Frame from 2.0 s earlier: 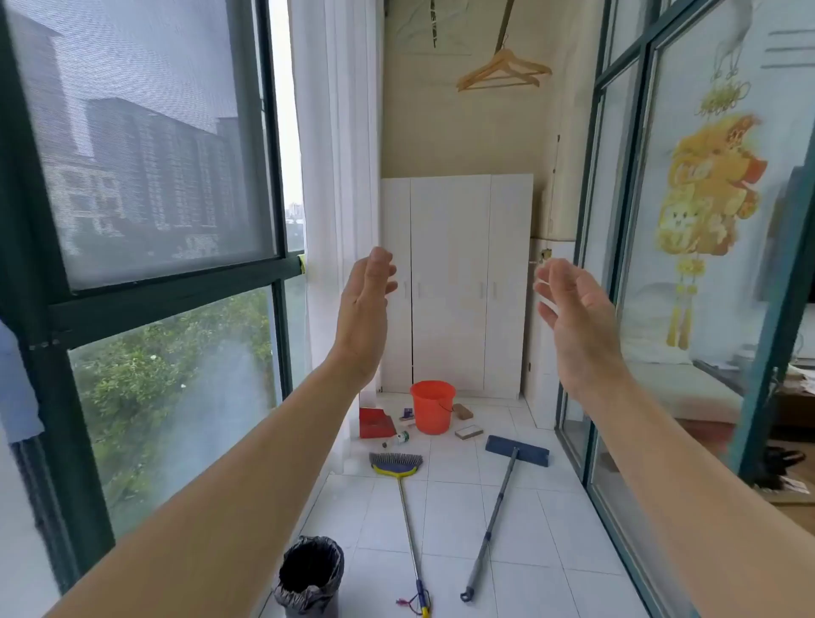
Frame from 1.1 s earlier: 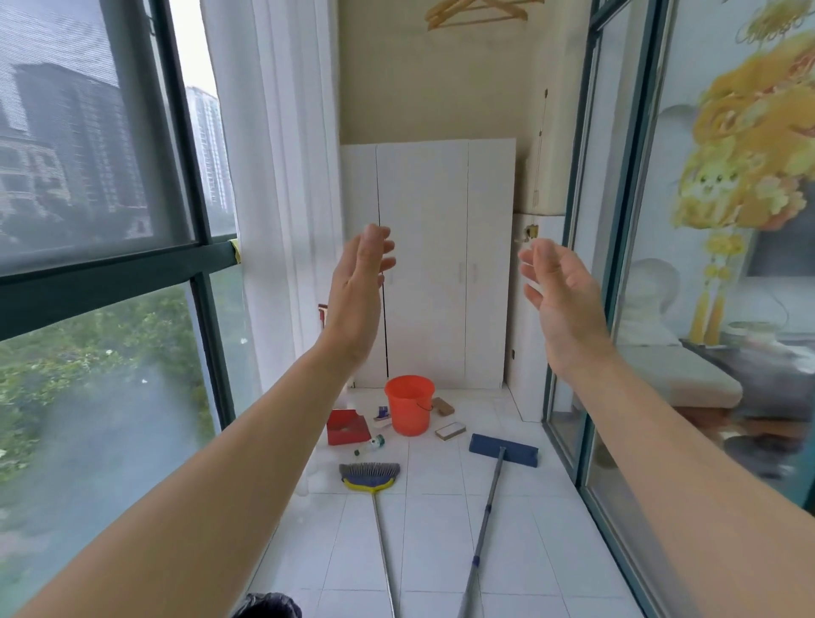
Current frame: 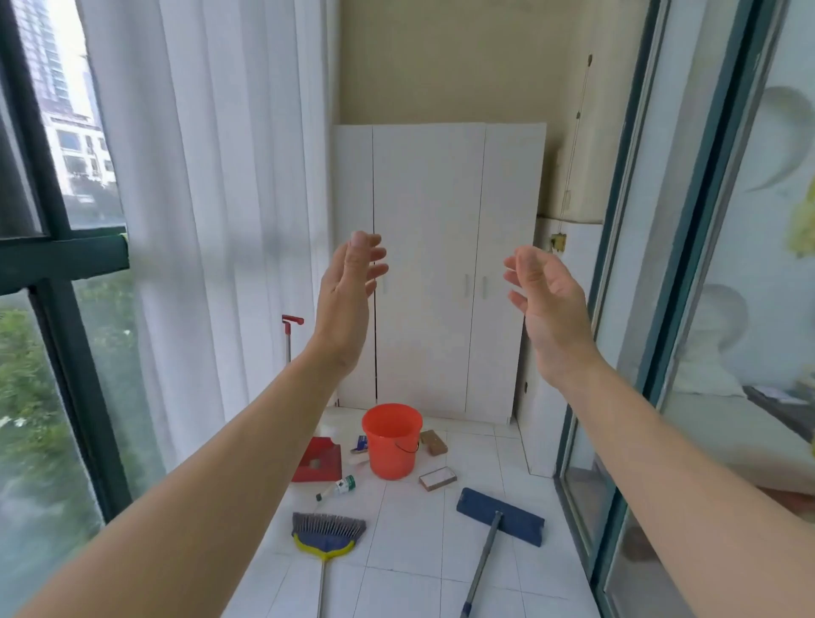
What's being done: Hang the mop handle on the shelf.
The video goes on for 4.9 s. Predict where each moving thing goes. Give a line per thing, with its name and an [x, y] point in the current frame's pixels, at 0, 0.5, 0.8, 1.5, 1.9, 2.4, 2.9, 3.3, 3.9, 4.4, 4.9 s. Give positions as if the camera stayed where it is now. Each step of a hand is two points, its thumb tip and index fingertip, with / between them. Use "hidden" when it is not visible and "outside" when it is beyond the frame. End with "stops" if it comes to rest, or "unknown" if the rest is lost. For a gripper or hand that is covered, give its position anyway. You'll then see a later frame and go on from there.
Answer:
blue flat mop with metal handle: [481, 564] [481, 564] [481, 564] [481, 564] [481, 564] [481, 564] [469, 599] [464, 584] [449, 572] [365, 560] [347, 597]
left hand: [357, 235]/[384, 238] [390, 271]/[398, 273] [402, 295]/[408, 297] [367, 490]/[371, 487] [371, 597]/[377, 596] outside outside outside outside [338, 526]/[333, 529] [271, 438]/[260, 435]
right hand: [521, 250]/[506, 249] [463, 277]/[448, 277] [458, 292]/[437, 294] [409, 470]/[400, 466] [408, 566]/[406, 559] outside outside outside outside [387, 564]/[380, 561] [306, 519]/[294, 520]

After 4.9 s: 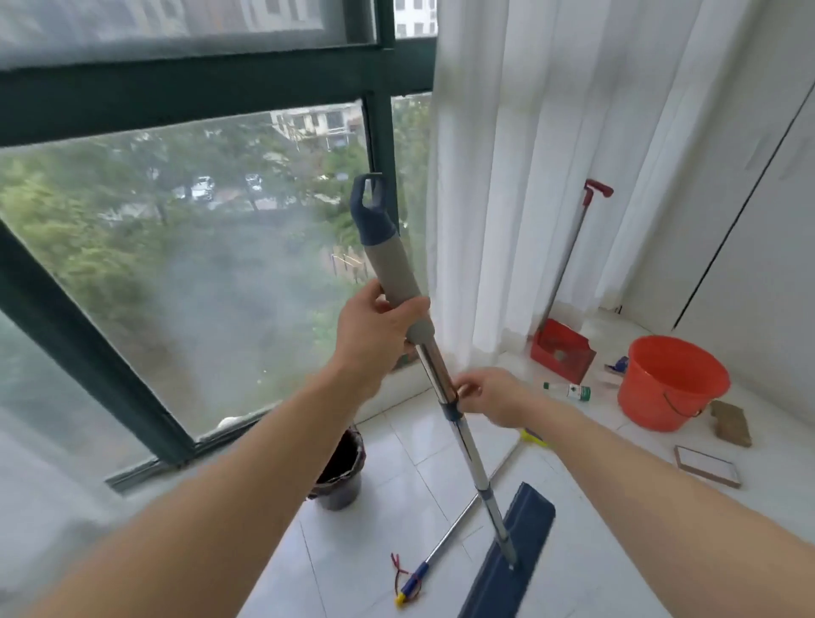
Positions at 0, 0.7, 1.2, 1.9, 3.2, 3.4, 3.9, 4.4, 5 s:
blue flat mop with metal handle: [484, 492] outside outside outside outside outside outside outside outside
left hand: [426, 301]/[416, 292] [111, 361]/[83, 337] outside outside unknown
right hand: [455, 403]/[447, 395] outside outside unknown

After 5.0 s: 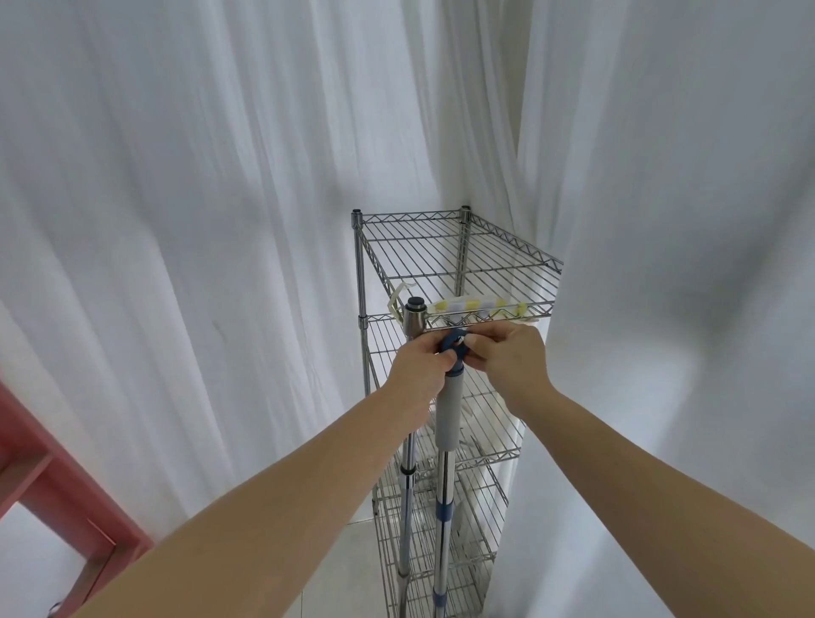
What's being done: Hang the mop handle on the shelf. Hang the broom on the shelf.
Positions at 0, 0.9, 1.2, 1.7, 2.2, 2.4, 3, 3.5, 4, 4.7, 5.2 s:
left hand: [453, 356]/[463, 333] [443, 320]/[453, 311] [501, 326]/[508, 318] [586, 331]/[600, 328] unknown
right hand: [468, 339]/[464, 332] [497, 297]/[482, 306] [545, 300]/[523, 316] [690, 333]/[635, 351] unknown

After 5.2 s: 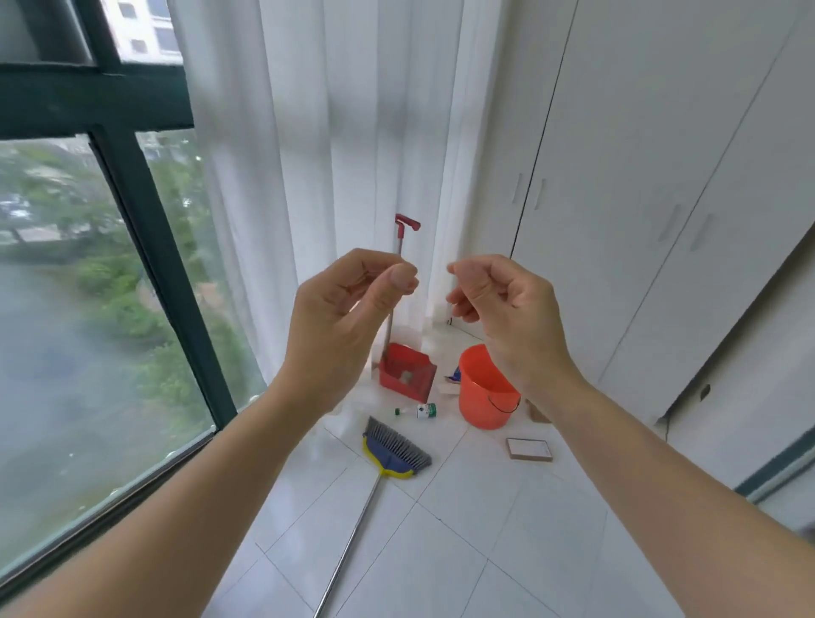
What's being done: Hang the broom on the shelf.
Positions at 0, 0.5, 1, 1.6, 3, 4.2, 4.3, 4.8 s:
blue and yellow broom with red loop: [354, 535] [354, 535] [354, 535] [354, 535] [354, 535] [266, 570] [254, 569] [271, 503]
left hand: [407, 264]/[416, 271] [396, 270]/[398, 274] [284, 333]/[287, 332] [232, 424]/[239, 421] [303, 592]/[306, 583] [227, 597]/[215, 613] [203, 594]/[198, 604] [125, 552]/[117, 557]
right hand: [460, 265]/[446, 274] [413, 254]/[408, 263] [298, 316]/[294, 326] [237, 414]/[239, 417] [320, 599]/[313, 598] [289, 544]/[270, 567] [279, 541]/[259, 567] [165, 518]/[158, 544]

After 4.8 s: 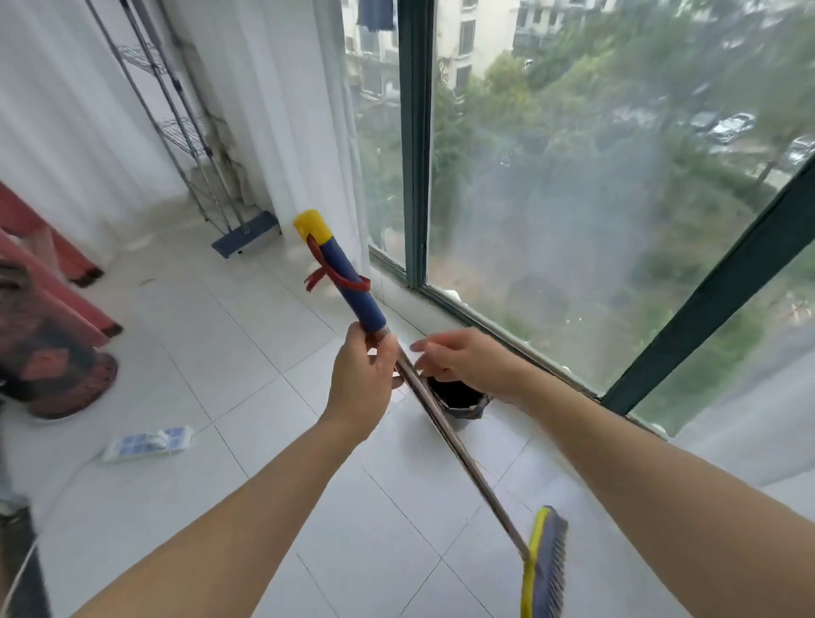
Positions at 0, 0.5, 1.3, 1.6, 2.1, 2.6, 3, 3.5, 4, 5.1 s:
blue and yellow broom with red loop: [461, 452] [269, 465] outside [10, 318] [126, 187] [106, 130] [108, 112] [132, 78] [105, 63] [112, 28]
left hand: [389, 330]/[389, 328] [315, 289]/[313, 289] [122, 229]/[114, 210] [150, 200]/[145, 184] [179, 150]/[170, 132] [162, 117]/[155, 97] [158, 102]/[159, 85] [153, 80]/[156, 69] [137, 67]/[138, 55] [138, 44]/[135, 32]
right hand: [423, 351]/[408, 356] [287, 107]/[280, 108] outside [47, 29]/outside outside outside outside outside outside outside

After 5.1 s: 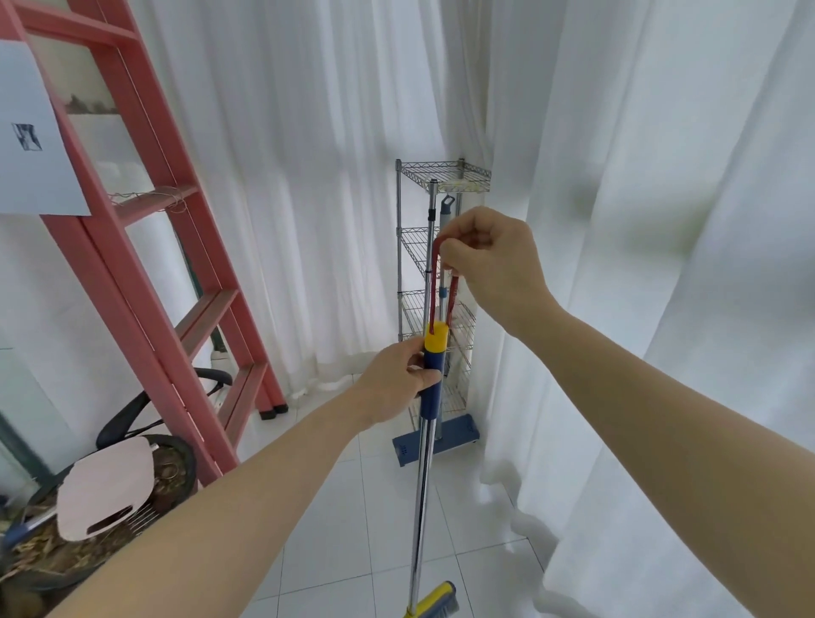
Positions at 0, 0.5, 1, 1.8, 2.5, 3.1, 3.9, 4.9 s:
blue and yellow broom with red loop: [419, 520] [413, 406] [429, 344] [447, 293] [454, 272] [455, 262] [457, 263] [455, 238]
left hand: [437, 371]/[442, 351] [434, 314]/[443, 300] [450, 281]/[457, 270] [460, 247]/[466, 242] [465, 237]/[470, 233] [470, 217]/[465, 205] [462, 206]/[469, 200] [457, 177]/[463, 170]
right hand: [448, 249]/[439, 243] [448, 213]/[438, 205] [466, 189]/[458, 184] [474, 175]/[470, 170] [471, 179]/[470, 175] [465, 185]/[464, 180] [465, 193]/[462, 189] [464, 164]/[461, 164]

